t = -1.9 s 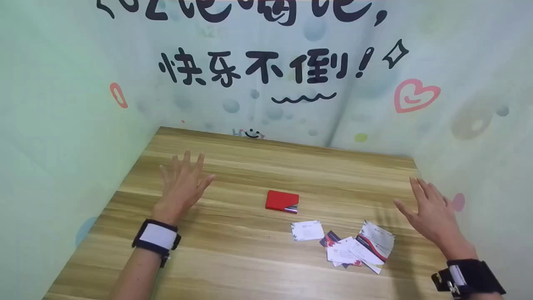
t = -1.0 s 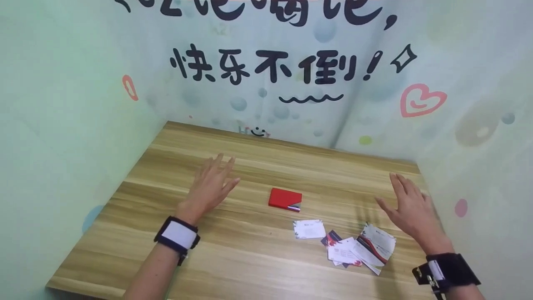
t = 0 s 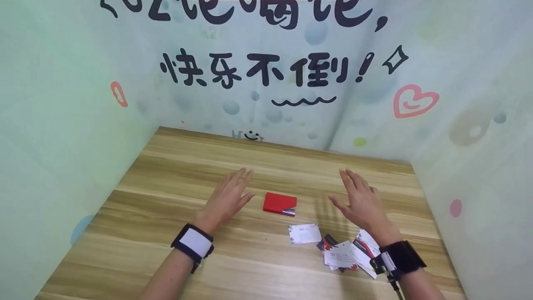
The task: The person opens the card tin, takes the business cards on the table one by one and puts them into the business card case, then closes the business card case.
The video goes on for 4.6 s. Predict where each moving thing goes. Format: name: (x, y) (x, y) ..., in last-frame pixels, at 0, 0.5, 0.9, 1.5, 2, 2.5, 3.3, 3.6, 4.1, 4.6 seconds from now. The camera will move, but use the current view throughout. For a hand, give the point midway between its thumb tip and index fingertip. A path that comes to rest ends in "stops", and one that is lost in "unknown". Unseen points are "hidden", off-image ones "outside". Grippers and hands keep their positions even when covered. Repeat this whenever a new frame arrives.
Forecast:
left hand: (252, 177) (263, 184) (272, 190) (276, 198) (280, 201) (278, 199) (271, 179) (274, 182) (274, 190) (273, 190)
right hand: (335, 178) (315, 182) (302, 188) (290, 198) (286, 210) (289, 210) (294, 213) stops

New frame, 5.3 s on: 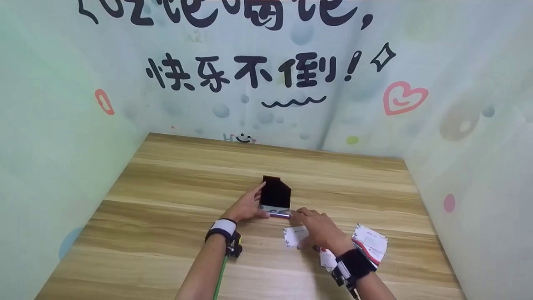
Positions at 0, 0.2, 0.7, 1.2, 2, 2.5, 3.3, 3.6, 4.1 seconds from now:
white business card with dark corner marks: (297, 236) (299, 236) (299, 237) (293, 237) (284, 213) (273, 200) (271, 195) stops
right hand: (293, 223) (300, 228) (302, 230) (297, 231) (290, 209) (281, 197) (280, 192) stops

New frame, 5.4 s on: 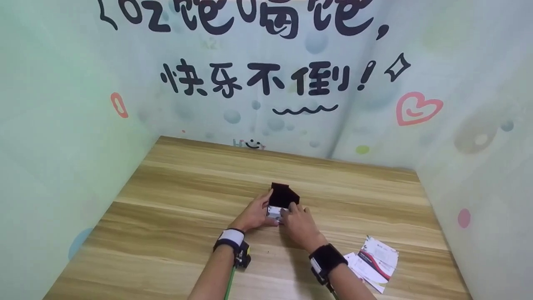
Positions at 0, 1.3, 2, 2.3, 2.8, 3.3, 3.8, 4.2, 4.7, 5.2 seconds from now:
white business card with red corner pattern: hidden (344, 269) (344, 269) (347, 269) (346, 267) (344, 267) (339, 256) (332, 245) (323, 233) (312, 213)
right hand: (283, 211) (315, 221) (340, 251) (343, 260) (344, 261) (342, 259) (337, 250) (330, 239) (321, 227) (312, 208)

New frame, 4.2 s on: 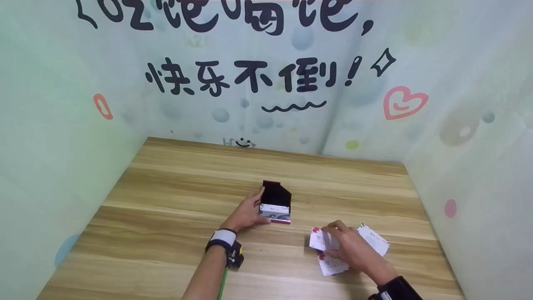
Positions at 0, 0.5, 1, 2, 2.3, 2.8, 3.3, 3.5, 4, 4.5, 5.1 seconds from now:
white business card with red corner pattern: (324, 240) (315, 229) (303, 209) (277, 195) (274, 198) (271, 201) (272, 203) (272, 204) (270, 208) (270, 210) (274, 208)
right hand: (322, 235) (313, 222) (304, 204) (280, 192) (276, 194) (274, 197) (276, 198) (276, 201) (275, 206) (276, 208) (286, 203)

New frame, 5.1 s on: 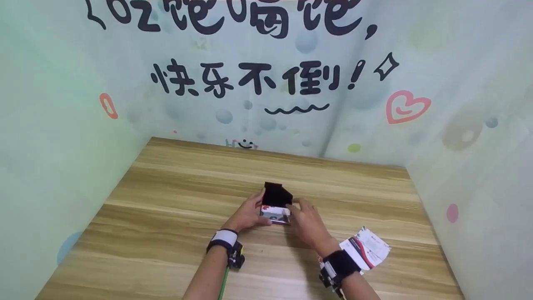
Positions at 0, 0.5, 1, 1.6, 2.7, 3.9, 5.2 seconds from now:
white business card with patterned corners: (374, 243) (374, 243) (374, 243) (369, 242) (370, 243) (347, 217) (293, 195)
right hand: (287, 204) (314, 218) (342, 228) (363, 235) (372, 234) (351, 213) (298, 190)

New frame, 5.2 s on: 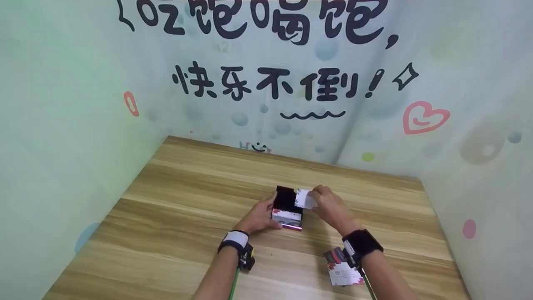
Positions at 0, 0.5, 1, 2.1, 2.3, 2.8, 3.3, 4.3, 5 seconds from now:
white business card with patterned corners: (306, 200) (292, 203) (285, 204) (282, 209) (282, 211) (281, 214) (281, 215) (287, 214) (287, 214)
right hand: (310, 196) (295, 199) (289, 202) (287, 204) (284, 206) (283, 212) (284, 213) (301, 221) (332, 226)

